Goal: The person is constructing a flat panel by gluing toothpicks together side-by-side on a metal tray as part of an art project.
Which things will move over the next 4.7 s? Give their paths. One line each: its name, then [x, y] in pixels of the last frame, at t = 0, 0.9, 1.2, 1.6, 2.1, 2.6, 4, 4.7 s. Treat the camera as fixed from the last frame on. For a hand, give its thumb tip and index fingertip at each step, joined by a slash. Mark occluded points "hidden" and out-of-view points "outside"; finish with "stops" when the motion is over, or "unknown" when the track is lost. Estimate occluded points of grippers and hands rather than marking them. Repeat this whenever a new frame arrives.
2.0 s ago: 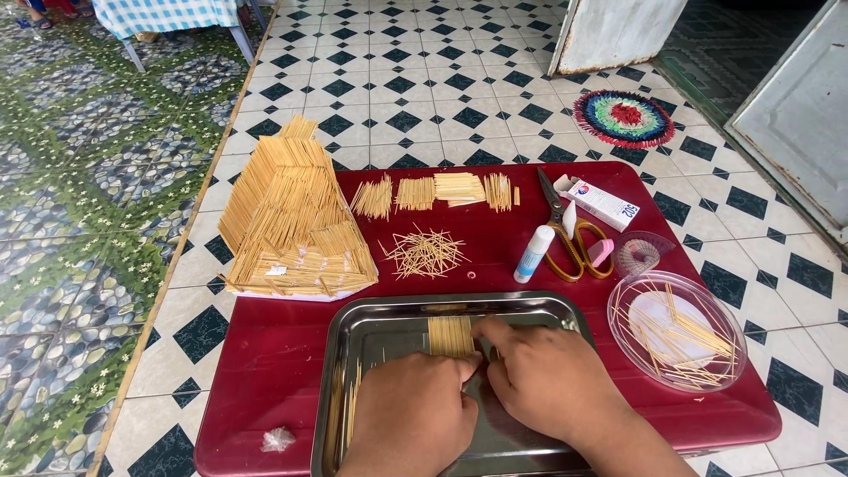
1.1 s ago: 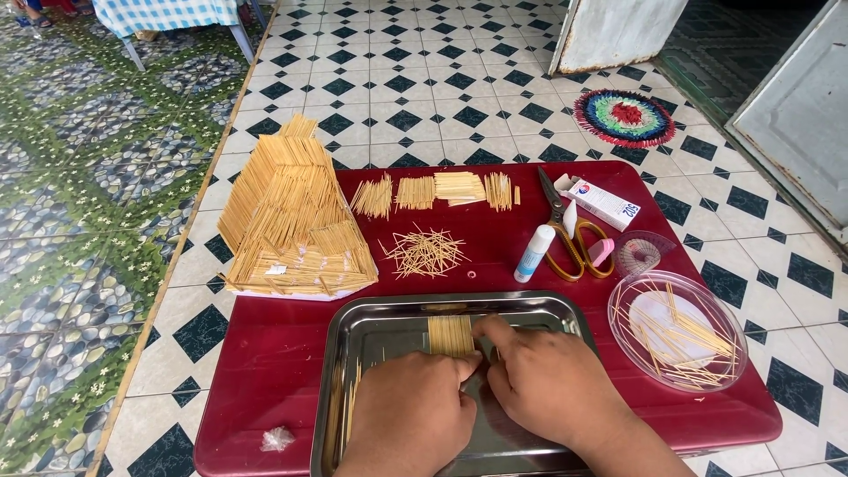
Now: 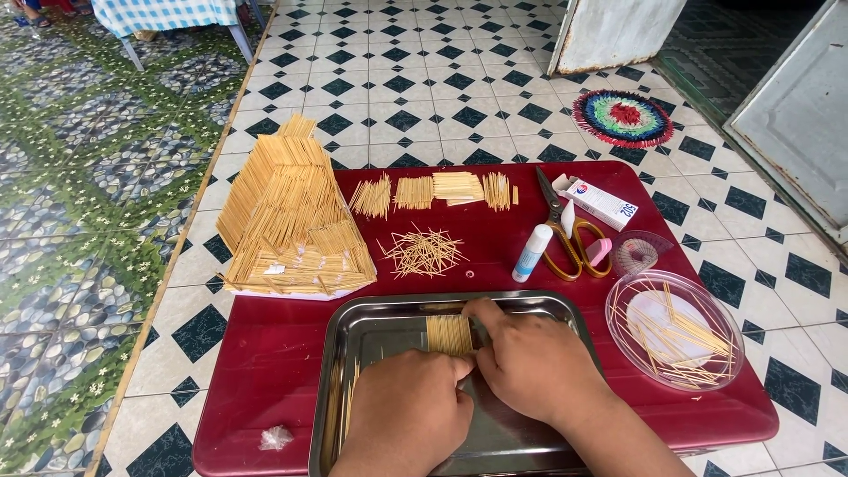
left hand: [452, 393]/[467, 386] [450, 392]/[474, 383] [452, 392]/[475, 376] [449, 395]/[470, 384] [452, 393]/[475, 375] [453, 392]/[477, 378] [450, 393]/[474, 378] [452, 392]/[477, 369]
right hand: [489, 347]/[474, 314] [489, 356]/[477, 330] [495, 359]/[481, 339] [494, 368]/[480, 343] [495, 365]/[482, 336] [492, 354]/[478, 321] [490, 356]/[477, 323] [498, 366]/[481, 332]

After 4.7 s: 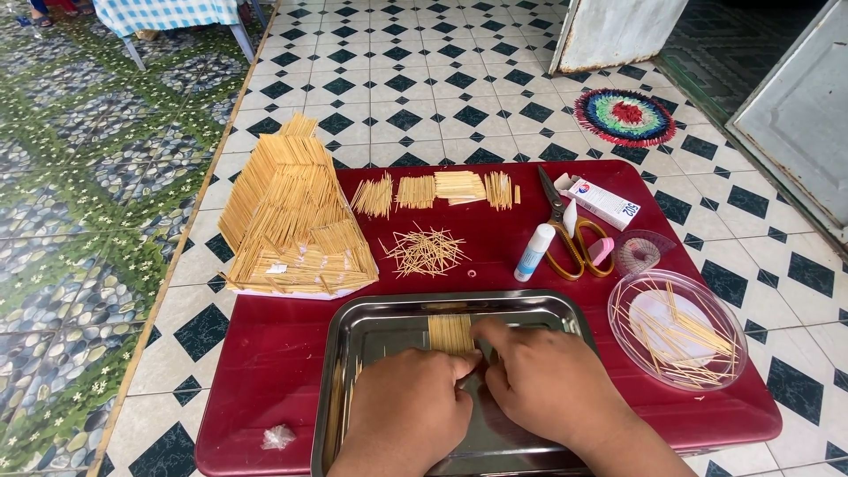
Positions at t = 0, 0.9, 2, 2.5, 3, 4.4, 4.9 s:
right hand: [500, 366]/[482, 332] [499, 365]/[483, 330] [492, 351]/[478, 317] [488, 354]/[478, 320] [497, 360]/[481, 333] [494, 356]/[481, 320] [493, 350]/[475, 310]

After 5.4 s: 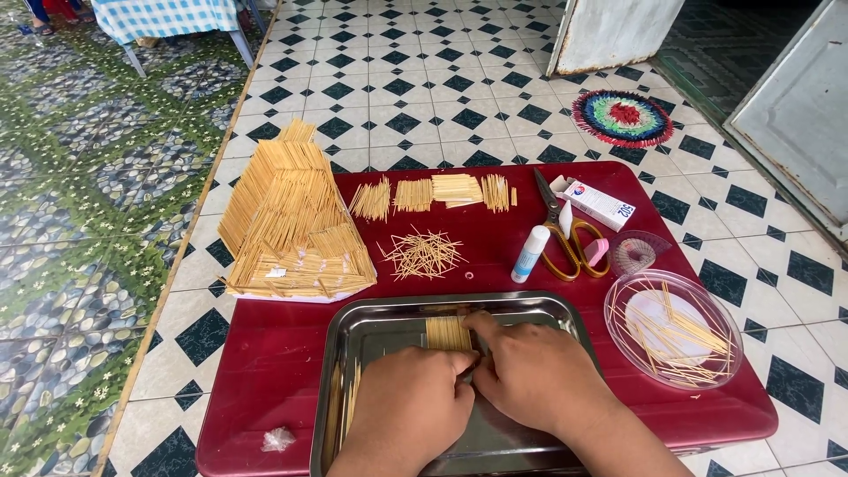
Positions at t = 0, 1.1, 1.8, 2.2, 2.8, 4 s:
left hand: [458, 383]/[467, 389] [459, 384]/[463, 394] [409, 344]/[426, 330] [408, 345]/[423, 331] [372, 352]/[378, 341] [350, 413]/[335, 412]
right hand: [485, 365]/[471, 323] [479, 366]/[478, 343] [486, 360]/[469, 316] [478, 356]/[469, 323] [494, 335]/[488, 316] [522, 323]/[516, 322]

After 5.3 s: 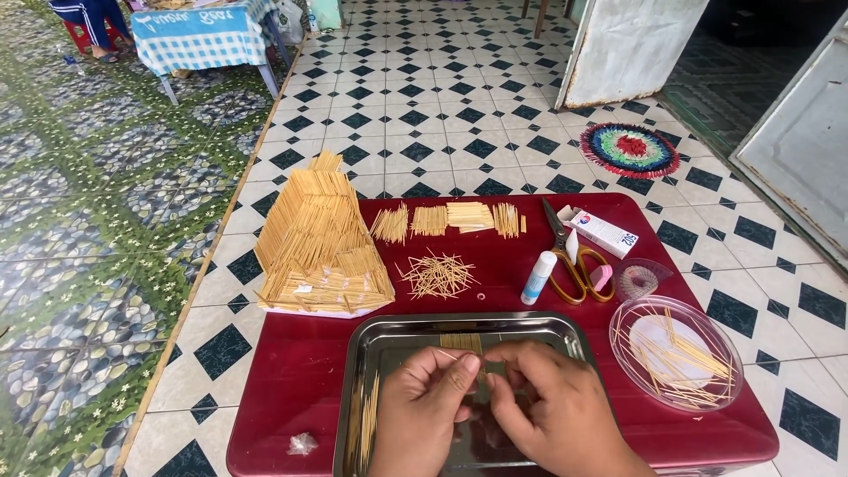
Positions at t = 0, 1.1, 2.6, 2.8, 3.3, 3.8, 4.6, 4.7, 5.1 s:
wooden toothpick: [453, 356] [470, 379] [479, 370] [484, 370] [486, 367] [497, 352] [501, 335] stops
left hand: [475, 364]/[480, 368] [465, 373]/[465, 376] [476, 382]/[480, 382] [478, 377]/[482, 378] [478, 376]/[480, 382] [473, 359]/[479, 359] [467, 409]/[482, 388] [468, 409]/[480, 403] [475, 384]/[478, 379]
right hand: [492, 381]/[484, 364] [500, 392]/[476, 379] [488, 383]/[477, 355] [490, 381]/[484, 368] [499, 366]/[494, 373] [518, 350]/[517, 363] [527, 346]/[526, 352] stops

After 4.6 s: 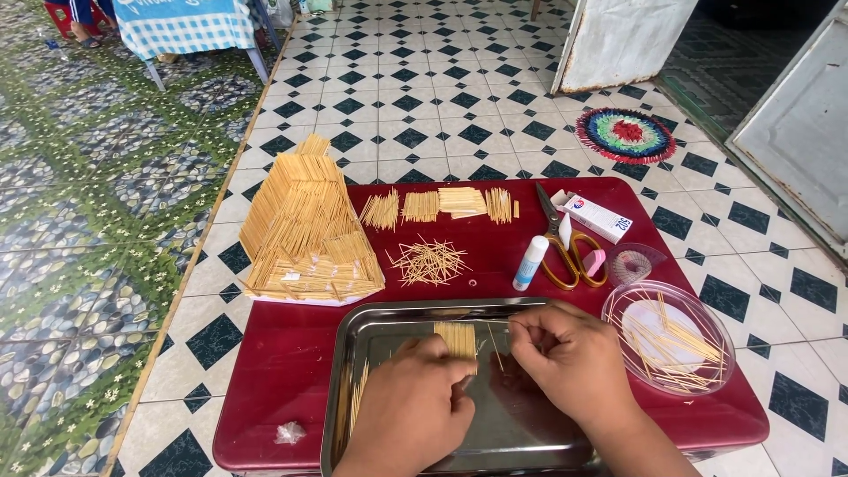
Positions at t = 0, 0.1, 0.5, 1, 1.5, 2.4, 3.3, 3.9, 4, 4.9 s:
wooden toothpick: [492, 321] [492, 319] [491, 320] [490, 350] [488, 350] [488, 353] [487, 352] [487, 353] [489, 362] [492, 324]
left hand: [457, 395]/[473, 374] [458, 395]/[471, 389] [466, 370]/[469, 365] [465, 365]/[472, 347] [452, 380]/[473, 348] [452, 381]/[474, 349] [449, 382]/[475, 350] stops
right hand: [518, 331]/[517, 337] [519, 330]/[518, 335] [520, 332]/[518, 339] [509, 349]/[510, 356] [508, 349]/[510, 357] [508, 353]/[512, 362] [507, 355]/[514, 364] [510, 359]/[513, 365] [513, 364]/[516, 369] [518, 333]/[519, 346]

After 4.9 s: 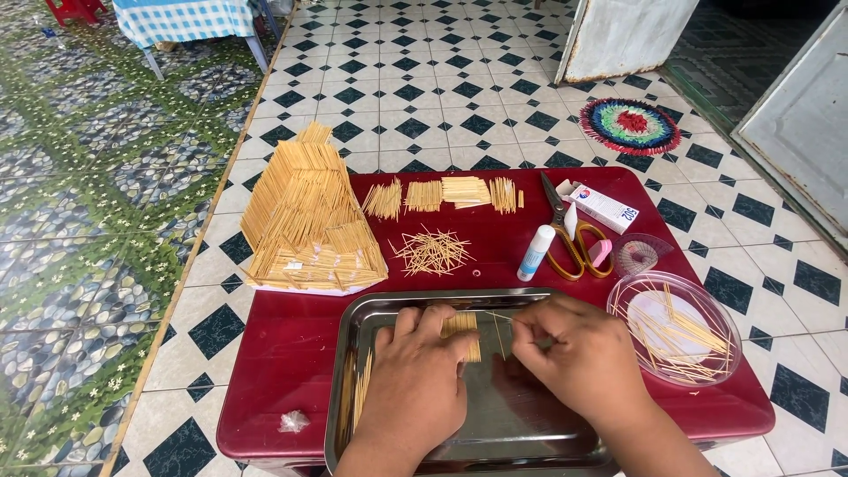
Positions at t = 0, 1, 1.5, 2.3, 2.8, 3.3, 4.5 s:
wooden toothpick: [494, 314] [480, 351] [479, 350] [477, 351] hidden hidden hidden
right hand: [521, 323]/[521, 336] [492, 350]/[500, 359] [488, 357]/[498, 363] [489, 359]/[498, 366] [491, 361]/[493, 363] [487, 349]/[481, 316] [486, 349]/[479, 314]

